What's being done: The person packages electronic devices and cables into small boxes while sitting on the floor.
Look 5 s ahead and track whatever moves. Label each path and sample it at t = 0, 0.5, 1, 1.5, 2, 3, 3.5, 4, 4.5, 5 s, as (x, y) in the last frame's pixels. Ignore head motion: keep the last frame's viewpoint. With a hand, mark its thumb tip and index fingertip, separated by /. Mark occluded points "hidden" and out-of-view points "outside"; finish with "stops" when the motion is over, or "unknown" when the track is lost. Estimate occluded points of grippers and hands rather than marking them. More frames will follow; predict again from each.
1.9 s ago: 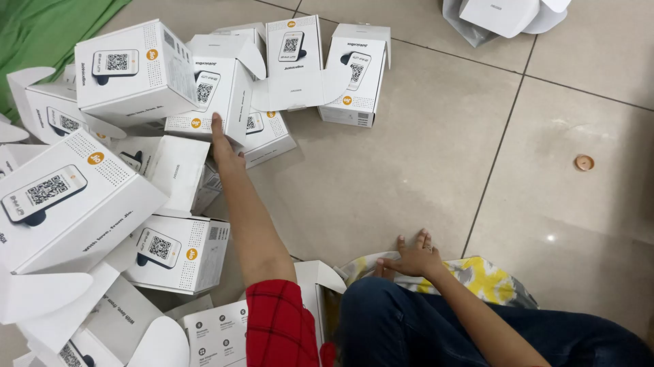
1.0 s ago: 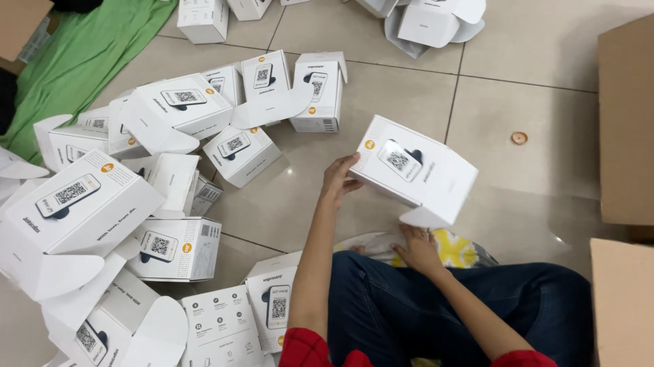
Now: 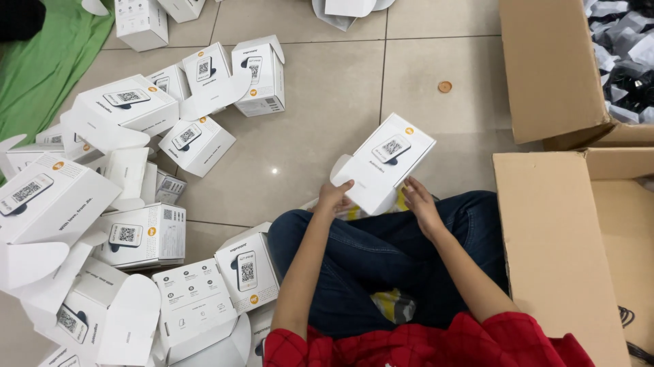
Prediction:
white product box with QR code picture: (386, 163) (399, 159) (392, 171) (385, 178) (384, 174) (386, 173) (379, 182) stops
coiled black cable: hidden hidden hidden hidden hidden hidden (590, 241) (590, 241) (555, 259) (560, 267)
left hand: (358, 186)/(346, 193) (371, 168)/(379, 177) (375, 135)/(378, 136) (380, 184)/(378, 152) (381, 187)/(384, 182) (392, 188)/(380, 188) (470, 181)/(473, 174) (535, 229)/(545, 209) (563, 294)/(550, 279) (554, 290)/(548, 280)
right hand: (407, 189)/(408, 181) (381, 224)/(383, 209) (377, 215)/(384, 189) (376, 214)/(387, 187) (379, 210)/(385, 203) (375, 214)/(393, 191) (444, 253)/(436, 236) (598, 297)/(621, 297) (645, 316)/outside outside

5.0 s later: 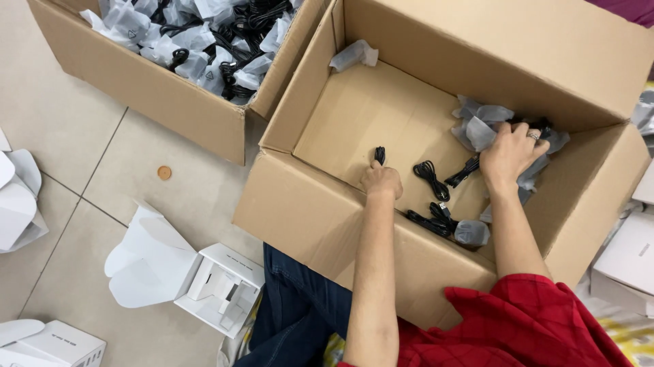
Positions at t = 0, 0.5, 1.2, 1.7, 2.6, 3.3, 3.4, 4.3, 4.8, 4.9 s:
white product box with QR code picture: (222, 290) (222, 290) (222, 290) (222, 290) (193, 296) (186, 300) (186, 299) (190, 290) stops
coiled black cable: (379, 159) (373, 156) (349, 102) (203, 262) (218, 243) stops
power adapter in translucent wrap: (483, 133) (443, 142) (413, 145) (352, 174) hidden hidden hidden (173, 302) stops
left hand: (391, 185)/(384, 178) (386, 175)/(380, 171) (372, 135)/(339, 119) (203, 309)/(177, 306) (214, 338)/(165, 342) (214, 338)/(179, 334) (213, 337)/(183, 332) (196, 295)/(179, 285) (190, 291)/(179, 286) (191, 293)/(173, 290)
right hand: (497, 146)/(500, 133) (455, 127)/(467, 110) (427, 128)/(424, 121) (361, 140)/(360, 138) (181, 349)/(163, 300) (189, 364)/(178, 325) (185, 363)/(171, 326) (197, 301)/(181, 271) (199, 304)/(179, 271) (203, 304)/(180, 271)

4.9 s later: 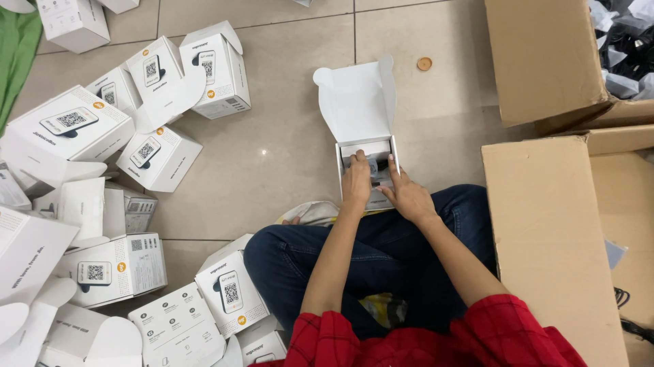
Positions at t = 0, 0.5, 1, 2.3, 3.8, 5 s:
left hand: (364, 173)/(361, 158) (376, 184)/(361, 172) (362, 160)/(356, 161) (364, 150)/(340, 125) (375, 252)/(367, 224) (344, 186)/(341, 185)
right hand: (379, 189)/(393, 155) (386, 192)/(407, 152) (385, 196)/(405, 152) (386, 189)/(398, 154) (388, 234)/(390, 226) (378, 194)/(403, 164)

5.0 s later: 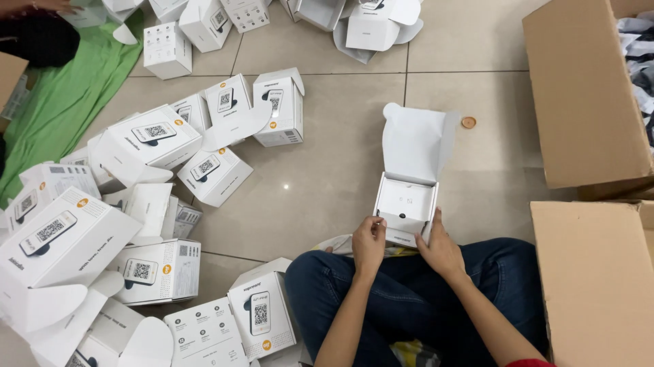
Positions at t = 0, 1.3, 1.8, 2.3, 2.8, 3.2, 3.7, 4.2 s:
left hand: (384, 221)/(381, 220) (387, 220)/(383, 212) (405, 229)/(387, 215) (390, 229)/(390, 218) (412, 265)/(395, 235) (412, 211)/(392, 189) (402, 231)/(387, 230) (408, 239)/(389, 228)
right hand: (415, 234)/(442, 208) (403, 244)/(407, 239) (424, 231)/(435, 219) (437, 235)/(436, 229) (420, 256)/(430, 239) (457, 227)/(469, 202) (429, 215)/(433, 219) (418, 222)/(433, 221)

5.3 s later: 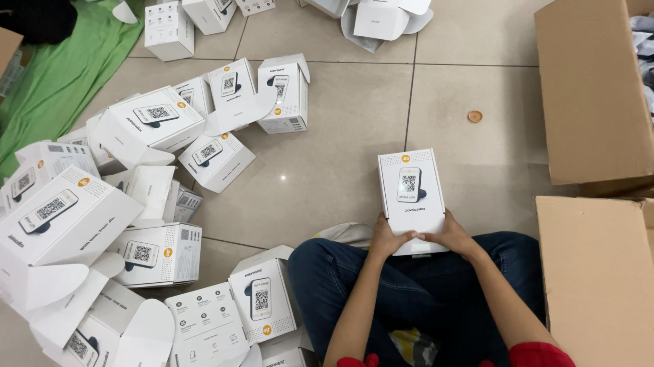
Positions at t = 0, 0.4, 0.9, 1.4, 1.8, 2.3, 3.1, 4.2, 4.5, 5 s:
white product box with QR code picture: (413, 202) (411, 191) (417, 189) (418, 187) (419, 204) (421, 207) (512, 252) outside outside outside
left hand: (416, 233)/(395, 211) (407, 231)/(387, 215) (405, 226)/(386, 208) (406, 211)/(388, 211) (393, 207)/(396, 218) (397, 213)/(399, 221) (454, 253)/(441, 224) outside outside outside
right hand: (419, 236)/(437, 208) (423, 223)/(444, 211) (423, 229)/(444, 210) (429, 216)/(448, 209) (437, 208)/(446, 214) (441, 214)/(441, 223) (490, 292)/(484, 264) outside outside outside

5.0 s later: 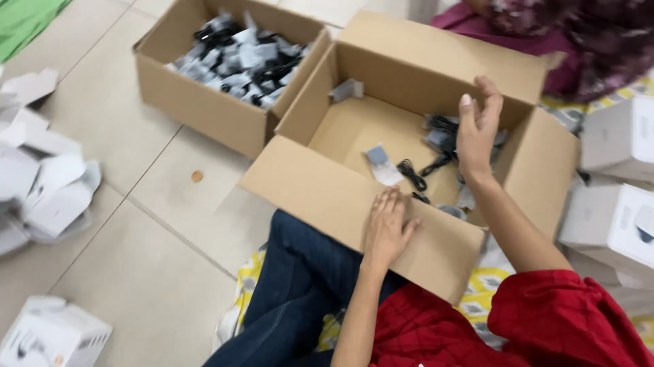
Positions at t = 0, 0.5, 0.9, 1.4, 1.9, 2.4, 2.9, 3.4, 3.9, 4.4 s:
white product box with QR code picture: outside outside outside outside outside outside (185, 328) (182, 280) (151, 298) (168, 310)
left hand: (417, 220)/(401, 194) (205, 330)/(193, 324) outside outside outside outside (145, 333)/(150, 309) (247, 305)/(210, 276) (173, 320)/(169, 300) (113, 299)/(114, 294)
right hand: (466, 99)/(480, 78) (186, 299)/(182, 289) (212, 320)/(196, 317) (214, 324)/(193, 318) (213, 309)/(197, 297) (215, 298)/(208, 293) (215, 267)/(212, 288) (235, 268)/(230, 271) (215, 303)/(208, 294) (220, 311)/(202, 294)

